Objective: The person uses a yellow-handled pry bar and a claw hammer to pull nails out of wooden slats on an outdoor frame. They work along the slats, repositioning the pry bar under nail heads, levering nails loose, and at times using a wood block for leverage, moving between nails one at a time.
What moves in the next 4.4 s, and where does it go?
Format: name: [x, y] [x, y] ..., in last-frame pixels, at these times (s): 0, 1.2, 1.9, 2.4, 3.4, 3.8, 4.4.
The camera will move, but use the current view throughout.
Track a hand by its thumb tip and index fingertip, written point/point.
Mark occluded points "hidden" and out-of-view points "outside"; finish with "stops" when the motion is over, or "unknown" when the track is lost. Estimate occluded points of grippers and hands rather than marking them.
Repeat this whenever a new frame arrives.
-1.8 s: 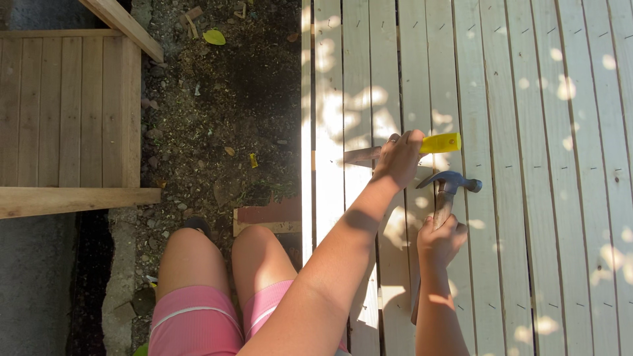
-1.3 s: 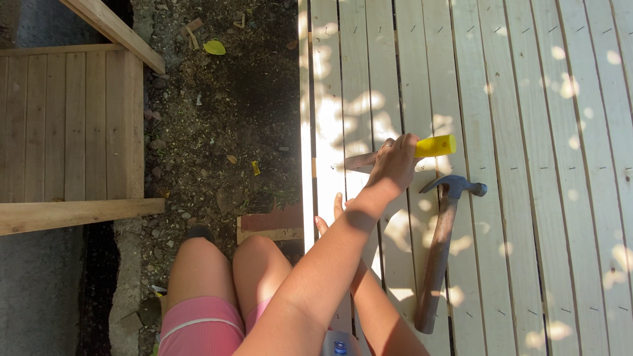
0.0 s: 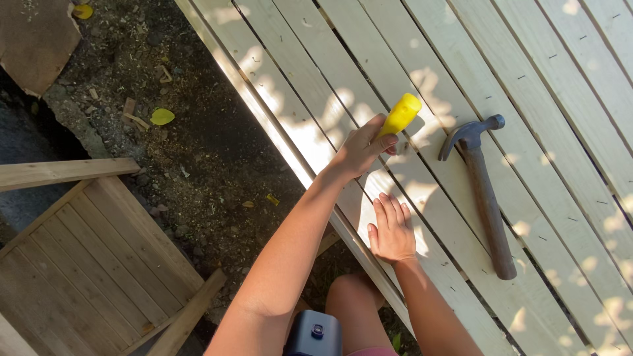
yellow-handled chisel (pry bar): [384, 133] [394, 167] [394, 172] [393, 172] [393, 168] [390, 172] [379, 168]
wooden-handled claw hammer: [485, 191] [499, 211] [472, 207] [458, 204] [463, 200] [472, 194] [492, 211]
left hand: [395, 138]/[393, 132] [408, 178]/[404, 166] [413, 180]/[408, 169] [409, 184]/[401, 170] [409, 162]/[406, 169] [399, 170]/[397, 177] [386, 167]/[390, 170]
right hand: [371, 227]/[377, 201] [477, 220]/[482, 233] [461, 231]/[480, 225] [440, 233]/[459, 227] [442, 219]/[461, 213] [452, 222]/[463, 212] [472, 238]/[482, 233]

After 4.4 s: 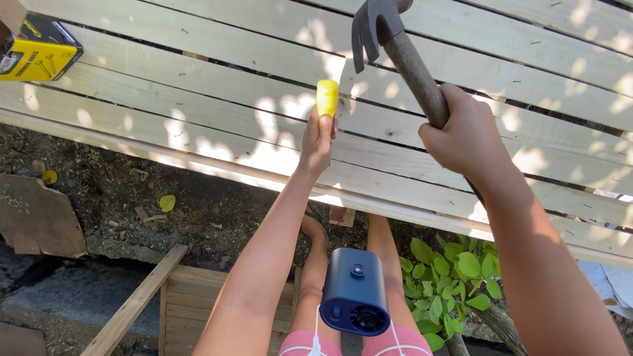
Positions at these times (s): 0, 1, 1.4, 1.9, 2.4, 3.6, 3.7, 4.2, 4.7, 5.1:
yellow-handled chisel (pry bar): [324, 119] [318, 109] [337, 126] [338, 129] [340, 133] [342, 117] [344, 116] [338, 110] [327, 114] [250, 77]
wooden-handled claw hammer: [427, 94] [403, 107] [396, 111] [397, 137] [398, 146] [402, 133] stops
left hand: [327, 116]/[336, 111] [310, 94]/[325, 101] [341, 121]/[351, 120] [344, 126]/[346, 132] [344, 135]/[348, 127] [347, 114]/[353, 101] [348, 113]/[354, 104] [343, 107]/[351, 98] [328, 113]/[340, 107] [222, 72]/[245, 62]
right hand: [430, 126]/[437, 114] [401, 137]/[406, 124] [404, 141]/[408, 128] [416, 158]/[423, 143] [411, 174]/[418, 160] [323, 196]/[342, 156] [323, 196]/[342, 158] stops

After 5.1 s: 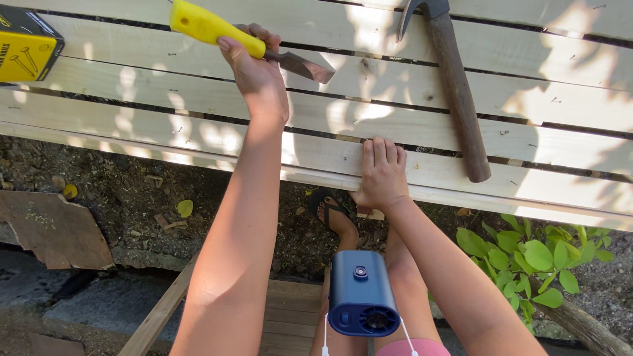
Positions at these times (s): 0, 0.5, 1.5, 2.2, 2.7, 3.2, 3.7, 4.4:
yellow-handled chisel (pry bar): [252, 45] [273, 78] stops
left hand: [219, 42]/[246, 30] [325, 164]/[327, 139] [331, 156]/[327, 132] [325, 163]/[326, 135] [321, 162]/[324, 134] [325, 162]/[329, 133] [326, 165]/[329, 131] [327, 157]/[330, 137]

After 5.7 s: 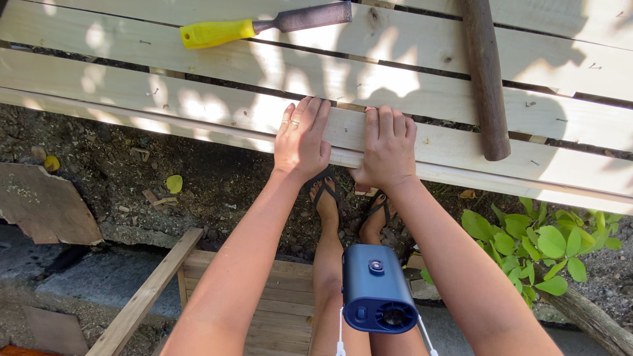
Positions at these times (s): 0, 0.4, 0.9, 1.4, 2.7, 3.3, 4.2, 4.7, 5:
wooden-handled claw hammer: [483, 56] [483, 56] [483, 56] [483, 56] hidden [391, 166] [482, 48] stops
left hand: [320, 141]/[326, 102] [338, 149]/[327, 99] [333, 156]/[330, 98] [321, 153]/[328, 99] [319, 152]/[328, 96] [323, 149]/[332, 94] [323, 153]/[330, 100] [324, 156]/[331, 102] [327, 152]/[329, 108]
right hand: [356, 159]/[372, 109] [356, 157]/[372, 108] [353, 158]/[375, 109] [355, 157]/[374, 111] [474, 25]/[480, 30] [393, 175]/[411, 157] [368, 142]/[393, 88] [358, 158]/[371, 110] [355, 161]/[371, 114]

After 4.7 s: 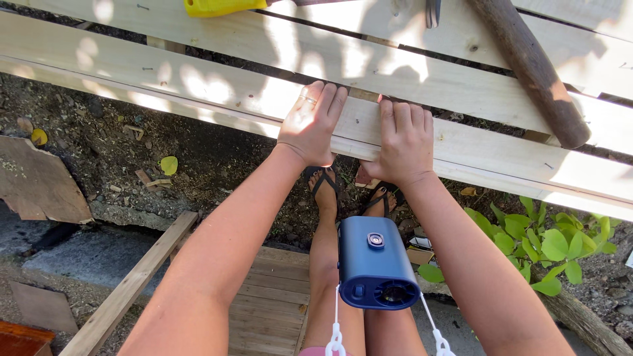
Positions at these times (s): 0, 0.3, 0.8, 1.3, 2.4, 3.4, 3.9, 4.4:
tapered wood block: hidden hidden [571, 141] [571, 141] [571, 141] [571, 141] [571, 141] [489, 120]
left hand: [329, 145]/[341, 87] [333, 141]/[338, 94] [329, 146]/[338, 87] [330, 145]/[336, 84] [328, 145]/[340, 91] [337, 157]/[341, 90] [327, 141]/[338, 83] [325, 128]/[337, 71]
right hand: [366, 149]/[384, 99] [363, 153]/[384, 103] [358, 158]/[381, 99] [360, 152]/[383, 97] [367, 152]/[385, 101] [366, 150]/[386, 98] [380, 153]/[395, 106] [517, 131]/[516, 110]

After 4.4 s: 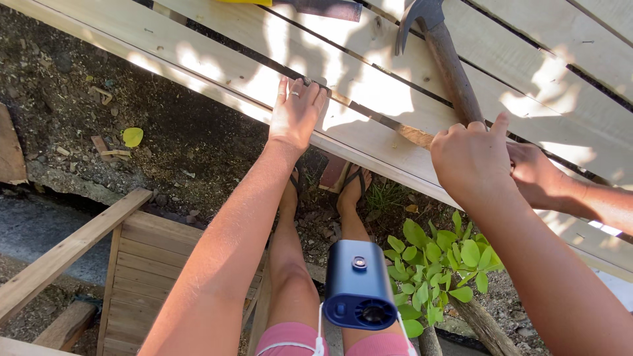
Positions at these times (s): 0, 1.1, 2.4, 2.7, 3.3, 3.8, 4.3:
wooden-handled claw hammer: [452, 71] [452, 71] [449, 74] [444, 69] [434, 147] [409, 157] [406, 162]
tapered wood block: [430, 141] [458, 138] [474, 140] [396, 160] stops
left hand: [302, 131]/[321, 84] [439, 145]/[436, 136] [417, 158]/[413, 134] [304, 122]/[311, 97] [302, 104]/[306, 76] [314, 97]/[315, 83] [312, 101]/[316, 86]
right hand: [451, 158]/[453, 143] [440, 159]/[440, 154] [446, 97]/[457, 82] [436, 79]/[456, 54] [418, 124]/[411, 126] [380, 118]/[385, 128] [377, 120]/[384, 130]

